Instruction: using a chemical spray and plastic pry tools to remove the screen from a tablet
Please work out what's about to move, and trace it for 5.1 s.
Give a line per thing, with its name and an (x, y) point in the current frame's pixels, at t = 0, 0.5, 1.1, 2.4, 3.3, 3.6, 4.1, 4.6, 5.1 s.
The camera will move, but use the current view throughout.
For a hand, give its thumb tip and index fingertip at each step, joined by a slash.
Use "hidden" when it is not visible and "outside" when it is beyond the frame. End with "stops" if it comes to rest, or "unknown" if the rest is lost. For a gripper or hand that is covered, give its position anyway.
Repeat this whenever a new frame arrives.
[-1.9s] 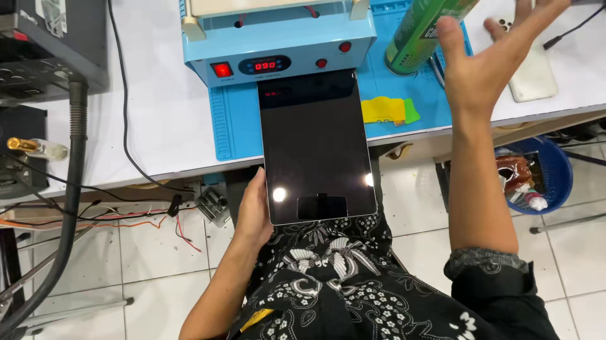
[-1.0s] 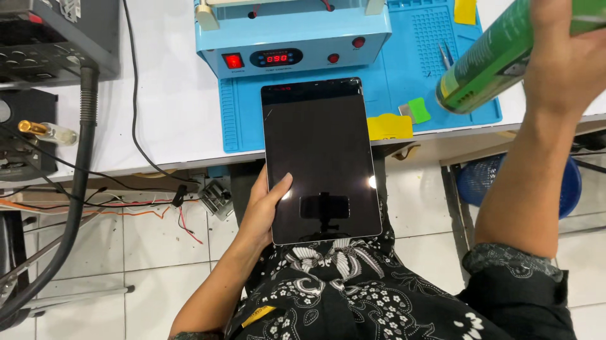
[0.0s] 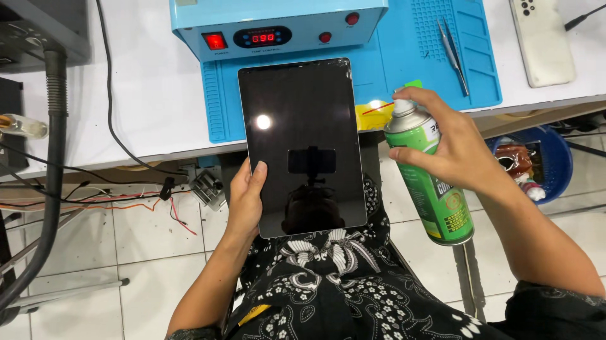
black tablet with cracked screen: (302, 148) (302, 148) (303, 149) (296, 137) (282, 134) (282, 135) stops
green spray can: (430, 175) (429, 175) (427, 179) (448, 16) stops
yellow plastic pry card: (374, 115) (374, 116) (373, 116) (385, 99) (363, 98) (363, 99) (363, 102) (362, 103) (360, 106)
left hand: (264, 164)/(270, 145) (248, 162)/(248, 160) (249, 163)/(248, 162) (260, 168)/(261, 153) (242, 156)/(248, 143) (240, 155)/(247, 137) (239, 154)/(246, 136) (237, 156)/(243, 137) (234, 150)/(240, 146)
right hand: (392, 152)/(395, 99) (390, 153)/(393, 100) (389, 157)/(390, 101) outside (341, 108)/(378, 122) (342, 111)/(378, 124) (344, 114)/(382, 123) (342, 114)/(372, 131) (346, 118)/(362, 135)

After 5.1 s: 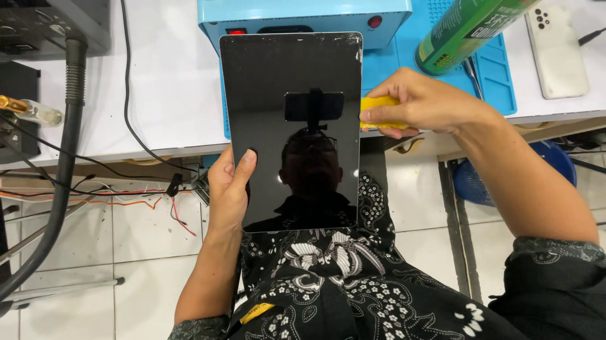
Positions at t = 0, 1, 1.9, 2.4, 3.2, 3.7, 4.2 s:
black tablet with cracked screen: (294, 136) (298, 140) (283, 59) (285, 5) (294, 5) stops
yellow plastic pry card: (379, 108) (382, 117) (387, 31) outside outside outside outside
left hand: (249, 146)/(256, 143) (253, 147)/(261, 145) (247, 85)/(241, 63) (250, 57)/(236, 19) (270, 53)/(244, 18) stops
right hand: (364, 118)/(379, 136) (362, 131)/(376, 147) (367, 43)/(386, 70) outside/(395, 33) outside/(418, 26) (384, 5)/(413, 32) (380, 10)/(411, 36)

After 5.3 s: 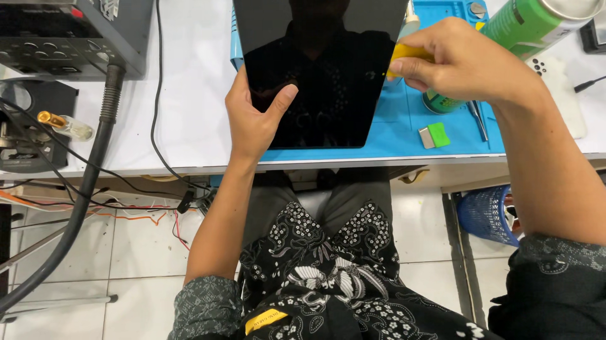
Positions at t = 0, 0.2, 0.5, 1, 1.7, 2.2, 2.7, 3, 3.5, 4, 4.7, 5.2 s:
yellow plastic pry card: (407, 53) (407, 53) (406, 54) (405, 61) (407, 66) (405, 64) (403, 67) (402, 68) (400, 71) (399, 75) (397, 80) (404, 89)
right hand: (390, 66)/(413, 86) (392, 67)/(419, 87) (391, 68)/(407, 88) (389, 75)/(415, 92) (389, 81)/(397, 97) (387, 75)/(407, 98) (385, 79)/(405, 101) (385, 81)/(404, 102) (383, 86)/(407, 105) (383, 90)/(405, 108) (381, 95)/(403, 111) (393, 97)/(399, 93)

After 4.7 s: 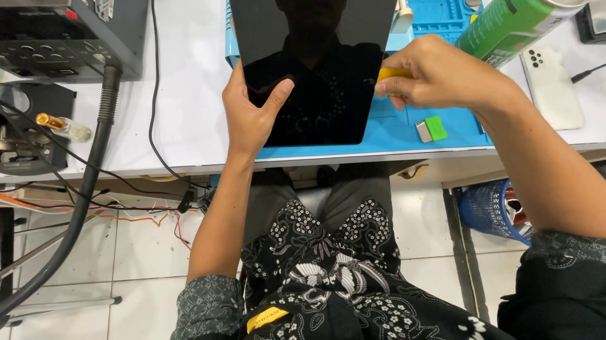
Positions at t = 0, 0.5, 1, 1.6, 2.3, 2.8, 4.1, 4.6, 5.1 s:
black tablet with cracked screen: (311, 49) (311, 49) (309, 48) (310, 49) (309, 51) (309, 48) (304, 97) (305, 106) (302, 106)
green spray can: (502, 27) (502, 27) (502, 27) (502, 27) (502, 27) (502, 27) (437, 181) (433, 186) (430, 186)
yellow plastic pry card: (393, 74) (400, 82) (402, 82) (393, 78) (393, 77) (403, 80) (406, 99) (404, 106) (400, 107)
left hand: (290, 79)/(270, 49) (289, 79)/(269, 52) (288, 80)/(268, 52) (289, 80)/(269, 51) (289, 81)/(268, 50) (289, 77)/(269, 48) (288, 121)/(275, 99) (286, 133)/(274, 110) (284, 134)/(272, 113)
right hand: (378, 90)/(400, 105) (389, 91)/(395, 87) (563, 54)/(571, 43) (381, 81)/(387, 102) (375, 85)/(397, 106) unknown

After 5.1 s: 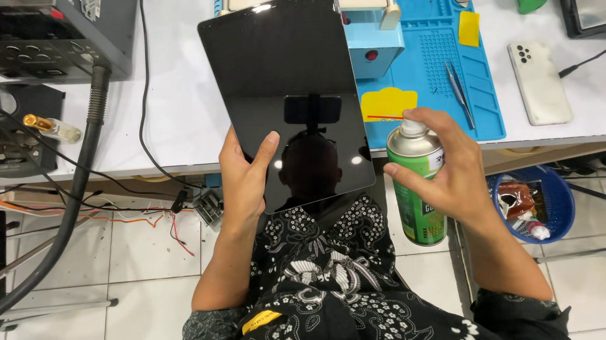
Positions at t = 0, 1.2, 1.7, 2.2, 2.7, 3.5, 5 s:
black tablet with cracked screen: (293, 105) (283, 103) (280, 102) (277, 102) (278, 101) (293, 48) (298, 48)
green spray can: (419, 182) (470, 35) (478, 24) stops
yellow plastic pry card: (389, 104) (386, 91) (380, 98) (367, 96) (367, 103) (378, 68) (385, 73)
left hand: (275, 133)/(263, 112) (267, 130)/(252, 111) (267, 133)/(250, 111) (263, 132)/(245, 111) (260, 131)/(245, 108) (273, 76)/(256, 50) (275, 72)/(259, 49)
right hand: (387, 166)/(408, 116) outside (356, 97)/(369, 115) (352, 108)/(382, 126) (351, 118)/(386, 130) (365, 78)/(383, 94) (366, 82)/(375, 97)

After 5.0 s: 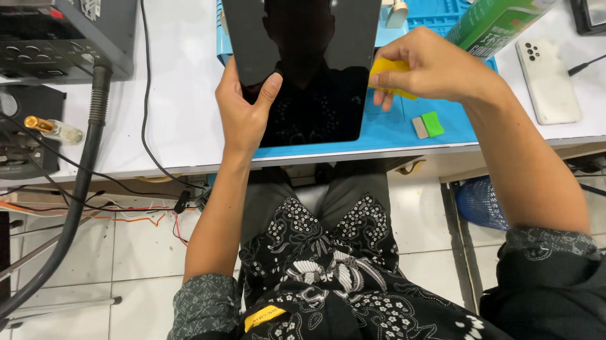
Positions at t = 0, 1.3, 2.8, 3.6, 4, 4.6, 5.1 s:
right hand: (370, 82)/(379, 98) (372, 86)/(381, 100) (371, 77)/(393, 97) (369, 81)/(395, 100) (370, 81)/(395, 100) (372, 82)/(398, 100) (369, 85)/(395, 104)

